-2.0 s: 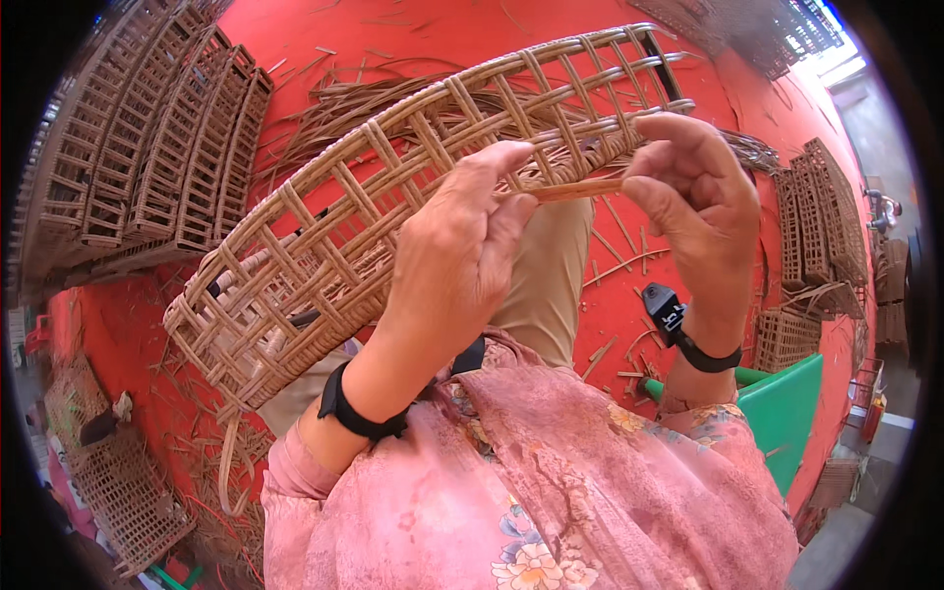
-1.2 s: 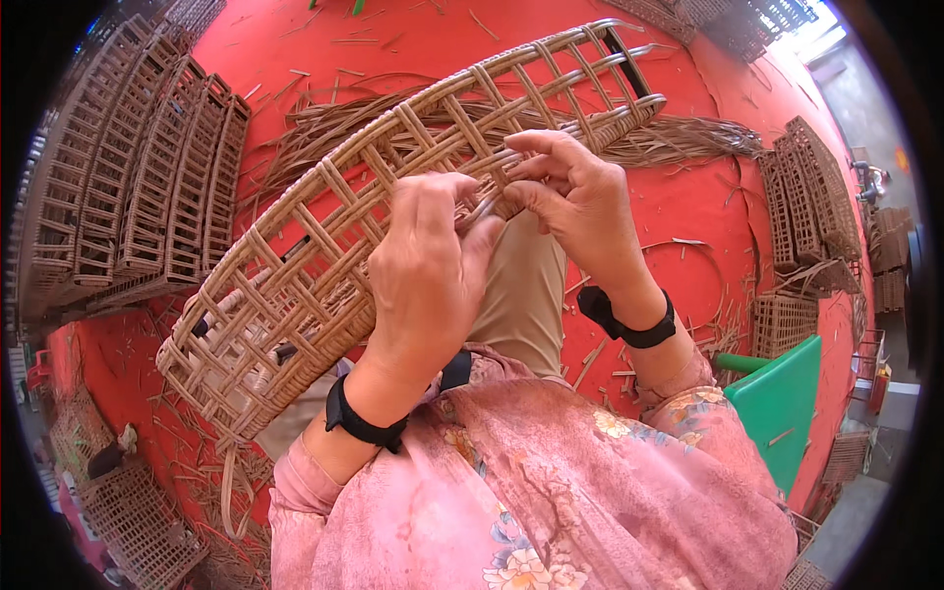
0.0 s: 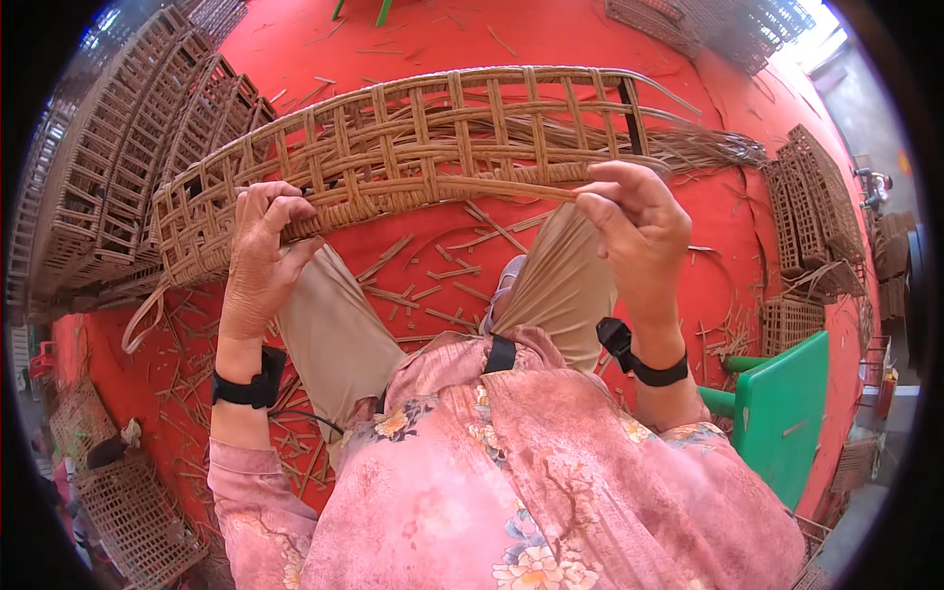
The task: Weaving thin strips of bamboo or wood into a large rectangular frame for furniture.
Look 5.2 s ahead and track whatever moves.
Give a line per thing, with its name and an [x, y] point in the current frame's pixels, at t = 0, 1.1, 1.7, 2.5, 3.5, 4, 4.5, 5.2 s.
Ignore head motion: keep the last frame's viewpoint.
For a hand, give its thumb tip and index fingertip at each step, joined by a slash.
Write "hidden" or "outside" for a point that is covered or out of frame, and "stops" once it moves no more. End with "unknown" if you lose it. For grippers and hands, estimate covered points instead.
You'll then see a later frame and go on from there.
long woven rectangular frame: [406, 147] [409, 146] [428, 147] [434, 146] [431, 149] [443, 141] [439, 149] [436, 148]
thin brown weaving strip: [501, 187] [484, 177] [566, 167] [570, 164] [511, 173] [549, 165] [642, 164] [621, 163]
left hand: [311, 239]/[304, 214] [466, 164]/[458, 165] [550, 182]/[548, 168] [554, 166]/[547, 164] [419, 154]/[415, 142] [413, 152]/[406, 140] [618, 163]/[620, 153] [611, 163]/[606, 148]
right hand: [586, 196]/[589, 168] [511, 180]/[504, 142] [584, 178]/[590, 148] [602, 164]/[596, 136] [609, 166]/[607, 144] [671, 160]/[675, 139] [669, 163]/[673, 138] [639, 165]/[661, 127]

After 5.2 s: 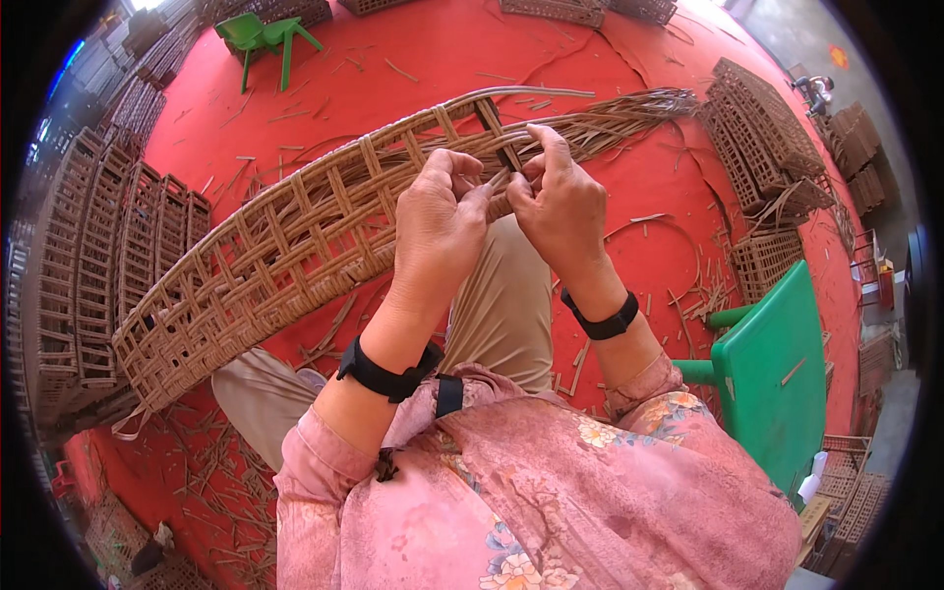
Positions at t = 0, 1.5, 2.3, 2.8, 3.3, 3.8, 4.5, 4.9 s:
long woven rectangular frame: [310, 236] [311, 216] [322, 210] [330, 206] [251, 276] [283, 248] [322, 247] [249, 293]
thin brown weaving strip: [499, 183] [149, 391] [144, 425] [133, 417] [359, 229] hidden hidden hidden
left hand: [485, 187]/[477, 173] [146, 434]/[134, 435] [147, 463]/[145, 454] [110, 423]/[116, 428] [158, 412]/[142, 385] [174, 396]/[139, 378] [240, 424]/[214, 428] [239, 427]/[197, 420]
right hand: [522, 176]/[533, 127] [578, 146]/[566, 126] [587, 136]/[577, 122] [594, 141]/[585, 131] [688, 134]/[680, 139] [595, 140]/[580, 136] [604, 85]/[593, 86] [591, 67]/[593, 71]

